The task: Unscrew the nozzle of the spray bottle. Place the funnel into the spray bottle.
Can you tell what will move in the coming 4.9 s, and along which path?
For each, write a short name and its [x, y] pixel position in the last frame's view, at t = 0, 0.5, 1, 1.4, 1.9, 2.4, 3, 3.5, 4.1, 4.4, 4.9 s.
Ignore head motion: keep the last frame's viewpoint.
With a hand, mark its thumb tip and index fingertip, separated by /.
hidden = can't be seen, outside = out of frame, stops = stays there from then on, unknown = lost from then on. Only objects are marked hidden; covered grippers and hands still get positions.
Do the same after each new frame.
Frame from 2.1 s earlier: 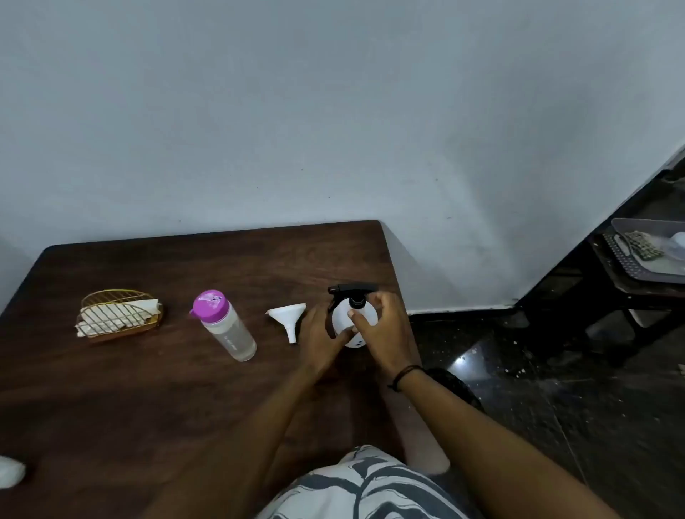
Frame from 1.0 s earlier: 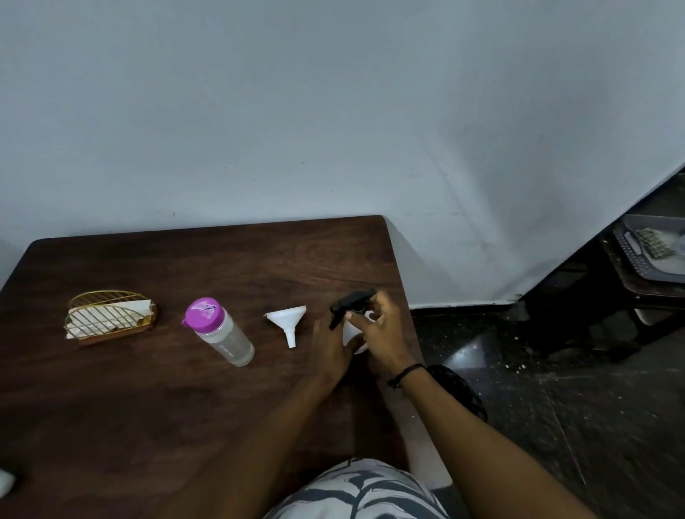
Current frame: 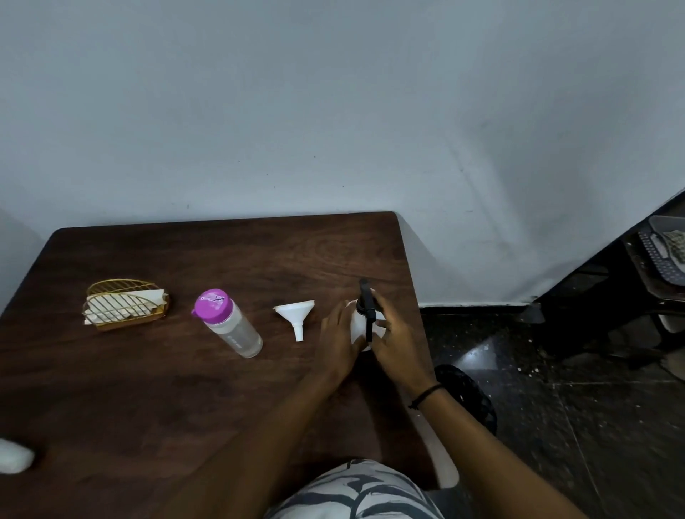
black spray nozzle with tube: [367, 304] [366, 305] [371, 301] [372, 301] [374, 301] [378, 300] [407, 275] [444, 243] [429, 234] [399, 263] [384, 275]
left hand: [367, 327]/[354, 304] [357, 320]/[361, 310] [363, 335]/[355, 304] [367, 333]/[352, 304] [370, 336]/[354, 303] [368, 338]/[351, 303] [376, 333]/[355, 304] [373, 337]/[354, 310] [368, 344]/[350, 316] stops
right hand: [365, 329]/[370, 291] [348, 312]/[364, 294] [350, 314]/[370, 289] [361, 314]/[384, 279] [357, 313]/[387, 275] [359, 309]/[370, 291] [378, 281]/[397, 264] [416, 251]/[428, 240] [411, 250]/[419, 237] [387, 280]/[396, 267] [376, 289]/[386, 273]

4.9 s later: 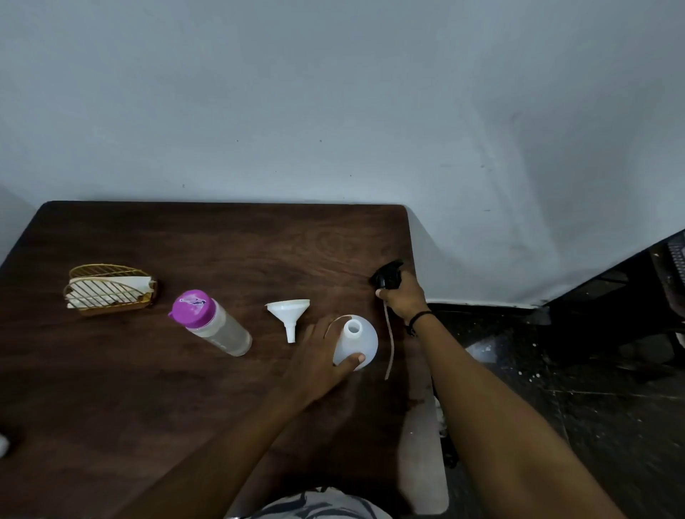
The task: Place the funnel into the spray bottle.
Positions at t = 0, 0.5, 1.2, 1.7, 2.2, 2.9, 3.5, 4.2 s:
white plastic funnel: [288, 314] [288, 314] [288, 314] [288, 314] [286, 313] [288, 307] [302, 283] [364, 303]
left hand: [362, 352]/[348, 316] [363, 353]/[348, 316] [363, 355]/[345, 316] [297, 348]/[287, 326] [274, 350]/[277, 334] [279, 340]/[285, 324] [312, 311]/[306, 312] [353, 321]/[356, 308]
right hand: [378, 292]/[390, 274] [383, 287]/[398, 276] [387, 297]/[392, 290] [299, 369]/[294, 372] [287, 338]/[289, 335] [288, 324]/[293, 329] [311, 320]/[327, 287] [351, 333]/[397, 278]

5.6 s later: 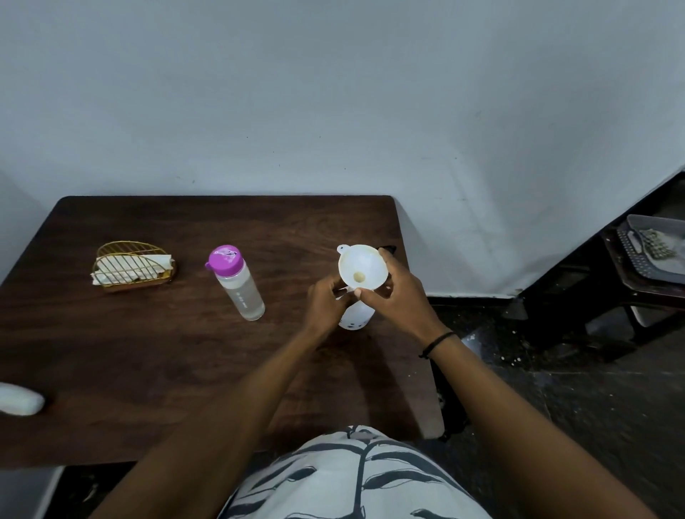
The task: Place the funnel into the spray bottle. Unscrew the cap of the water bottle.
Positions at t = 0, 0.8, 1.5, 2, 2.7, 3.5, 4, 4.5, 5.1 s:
left hand: [355, 290]/[355, 274] [320, 274]/[322, 261] [217, 287]/[185, 257] [245, 287]/[222, 269] [249, 283]/[239, 269] [252, 283]/[238, 270] [249, 288]/[239, 272] [252, 285]/[238, 269] [255, 284]/[238, 269]
right hand: [355, 290]/[379, 249] [326, 259]/[338, 228] [218, 279]/[213, 246] [209, 276]/[216, 247] [204, 281]/[215, 240] [219, 277]/[211, 246] [207, 278]/[208, 245] [210, 283]/[211, 243] [214, 274]/[219, 248]

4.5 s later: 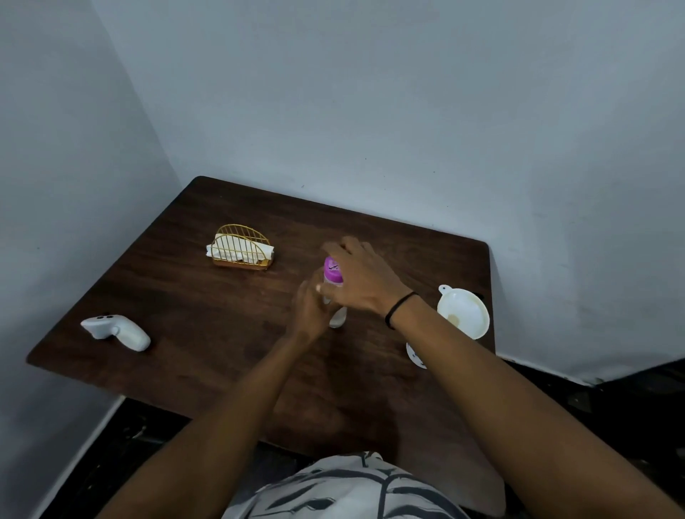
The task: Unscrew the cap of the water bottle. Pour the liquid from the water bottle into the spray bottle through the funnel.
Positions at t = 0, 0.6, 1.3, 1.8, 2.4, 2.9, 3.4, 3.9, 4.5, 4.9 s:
purple bottle cap: [333, 270] [332, 267] [365, 318] [366, 335] [367, 338] stops
clear water bottle: [336, 307] [337, 304] [337, 289] [336, 290] [344, 291] [393, 234] [527, 232] [517, 307] [514, 338] [517, 342]
left hand: [347, 296]/[336, 278] [350, 297]/[337, 277] [353, 296]/[332, 269] [354, 294]/[333, 270] [361, 290]/[345, 278] [398, 237]/[393, 221] [439, 262]/[442, 265] [443, 283]/[440, 294] [434, 287]/[435, 300] [434, 289]/[436, 303]
right hand: [319, 286]/[327, 249] [323, 278]/[332, 256] [356, 320]/[366, 318] [362, 345]/[372, 327] [341, 302]/[352, 273] [384, 241]/[401, 217] [511, 234]/[550, 210] [501, 312]/[522, 286] [501, 347]/[509, 314] [506, 356]/[505, 323]

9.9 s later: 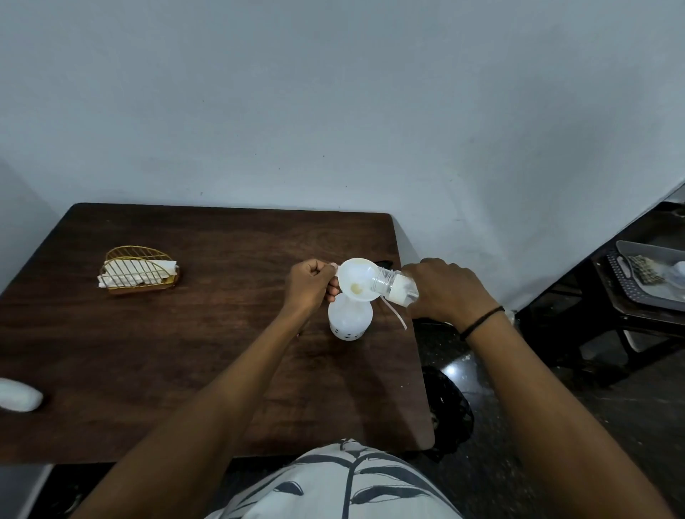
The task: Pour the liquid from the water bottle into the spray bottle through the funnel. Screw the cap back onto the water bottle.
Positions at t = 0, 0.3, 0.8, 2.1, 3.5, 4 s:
purple bottle cap: hidden hidden hidden hidden [301, 299] [308, 193]
clear water bottle: [411, 292] [410, 292] [410, 289] [426, 262] [387, 290] [354, 282]
left hand: [333, 266]/[336, 278] [332, 267]/[336, 278] [332, 267]/[336, 278] [331, 259]/[333, 278] [311, 308]/[296, 294] [311, 198]/[302, 198]
right hand: [399, 304]/[403, 278] [398, 304]/[403, 278] [395, 294]/[399, 269] [407, 269]/[391, 250] [377, 300]/[390, 269] [328, 263]/[347, 244]

